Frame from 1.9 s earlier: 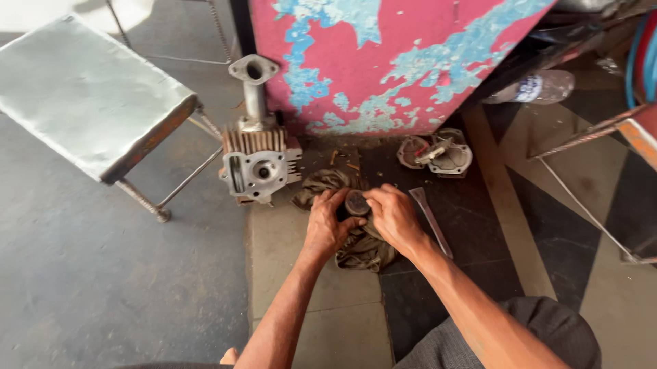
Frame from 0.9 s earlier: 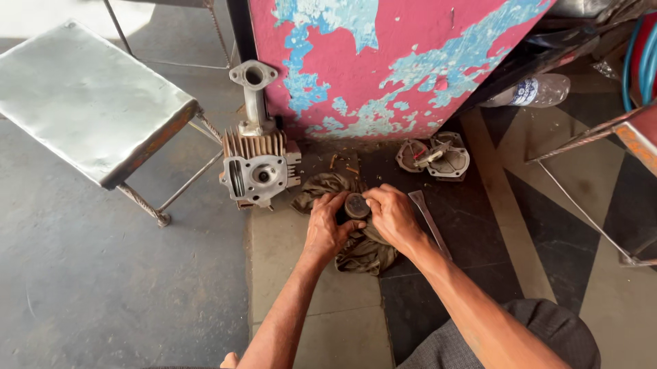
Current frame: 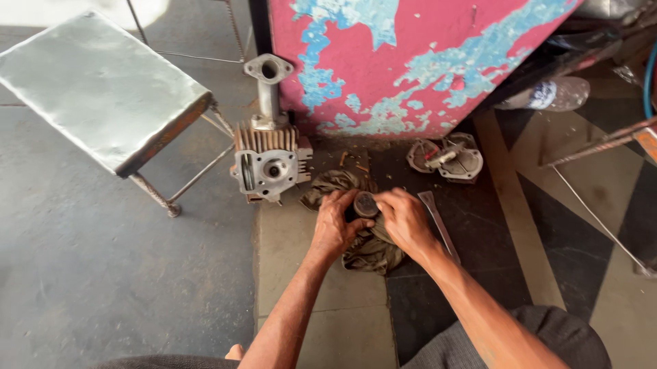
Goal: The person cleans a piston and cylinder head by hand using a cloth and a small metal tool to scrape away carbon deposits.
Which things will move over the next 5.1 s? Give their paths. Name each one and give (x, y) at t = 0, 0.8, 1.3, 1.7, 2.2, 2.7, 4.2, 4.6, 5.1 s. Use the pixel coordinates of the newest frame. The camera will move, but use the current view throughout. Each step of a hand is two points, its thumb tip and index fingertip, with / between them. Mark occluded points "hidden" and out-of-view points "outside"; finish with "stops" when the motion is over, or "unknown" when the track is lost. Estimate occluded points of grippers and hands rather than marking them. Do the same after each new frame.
small flat metal scraper blade: hidden (397, 215) (398, 208) (382, 212) (379, 212) (374, 212) (390, 191) (395, 193) (393, 197)
right hand: (379, 203)/(374, 199) (406, 217)/(401, 218) (404, 214)/(401, 208) (387, 217)/(383, 207) (384, 215)/(381, 208) (382, 216)/(378, 210) (381, 197)/(390, 179) (391, 193)/(394, 189) (387, 196)/(393, 192)

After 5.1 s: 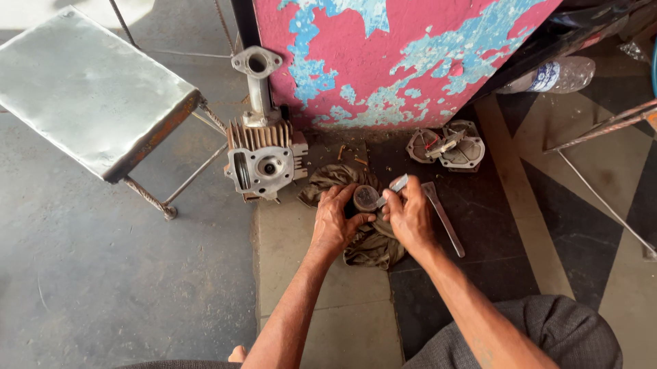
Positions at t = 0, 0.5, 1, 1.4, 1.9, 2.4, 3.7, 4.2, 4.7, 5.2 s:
small flat metal scraper blade: (393, 190) (391, 189) (394, 189) (393, 188) (392, 189) (394, 188) (392, 191) (393, 192) (389, 191) (417, 194)
right hand: (387, 190)/(393, 185) (384, 190)/(390, 187) (386, 191)/(392, 189) (386, 190)/(392, 187) (386, 190)/(393, 188) (386, 190)/(392, 189) (384, 193)/(392, 193) (382, 194)/(390, 192) (379, 193)/(386, 191) (411, 193)/(415, 191)

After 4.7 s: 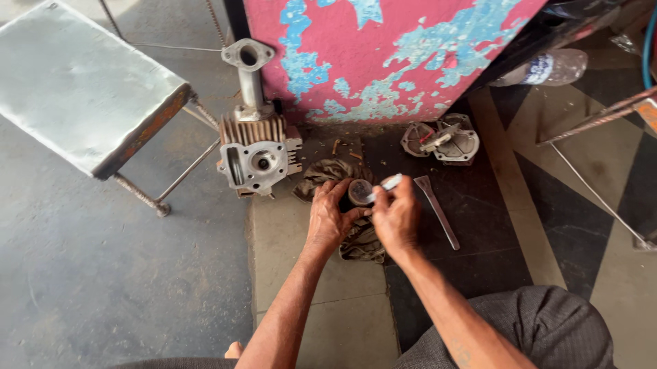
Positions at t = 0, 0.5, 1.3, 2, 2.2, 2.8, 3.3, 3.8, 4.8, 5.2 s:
small flat metal scraper blade: (385, 188) (413, 190) (382, 169) (383, 180) (383, 179) (383, 184) (383, 184) (388, 181) (385, 184) (380, 187)
right hand: (374, 189)/(382, 187) (407, 189)/(411, 187) (379, 175)/(383, 174) (376, 184)/(384, 187) (374, 186)/(384, 188) (378, 187)/(384, 191) (377, 188)/(382, 192) (379, 187)/(385, 190) (372, 188)/(379, 193) (370, 191)/(377, 200)

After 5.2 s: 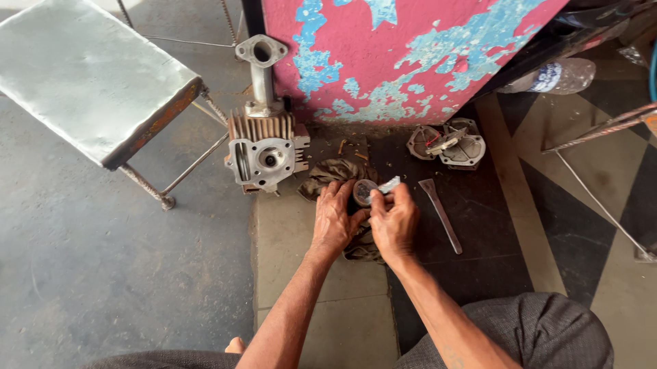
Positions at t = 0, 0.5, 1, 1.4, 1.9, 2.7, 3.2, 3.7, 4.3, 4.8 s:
small flat metal scraper blade: (385, 188) (389, 189) (406, 193) (411, 194) (406, 189) (390, 187) (385, 186) (385, 191) (393, 190) (387, 189)
right hand: (375, 191)/(381, 200) (378, 191)/(385, 199) (392, 191)/(397, 197) (407, 193)/(408, 197) (398, 192)/(402, 192) (384, 190)/(390, 195) (381, 191)/(387, 195) (378, 195)/(386, 201) (377, 196)/(386, 202) (372, 195)/(382, 201)

